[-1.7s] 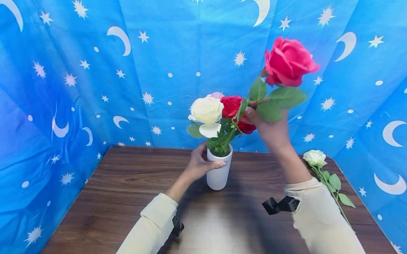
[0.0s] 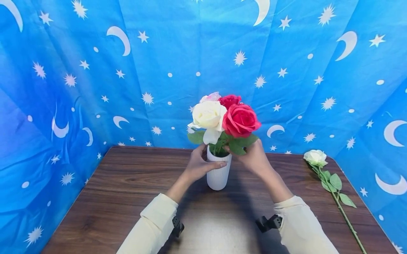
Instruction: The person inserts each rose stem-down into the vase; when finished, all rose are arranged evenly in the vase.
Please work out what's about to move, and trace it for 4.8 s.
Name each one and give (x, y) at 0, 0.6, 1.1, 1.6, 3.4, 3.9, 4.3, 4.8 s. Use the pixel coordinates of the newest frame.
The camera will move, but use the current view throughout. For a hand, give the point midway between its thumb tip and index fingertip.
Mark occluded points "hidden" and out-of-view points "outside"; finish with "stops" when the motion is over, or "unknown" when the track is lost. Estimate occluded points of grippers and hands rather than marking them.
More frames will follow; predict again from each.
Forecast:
white rose with long leafy stem: (326, 180) (326, 180) (326, 180) (326, 180) hidden hidden (321, 172) (316, 157)
right hand: (232, 141) (248, 151) (277, 156) (310, 159) unknown

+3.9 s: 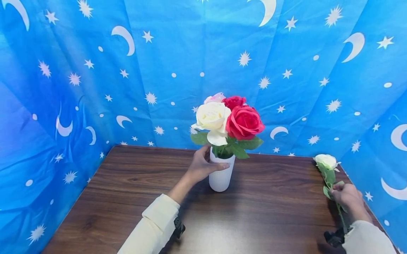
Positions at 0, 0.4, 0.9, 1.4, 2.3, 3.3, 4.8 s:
white rose with long leafy stem: hidden (325, 176) (321, 160) (316, 147) (321, 118) (361, 90) (254, 117)

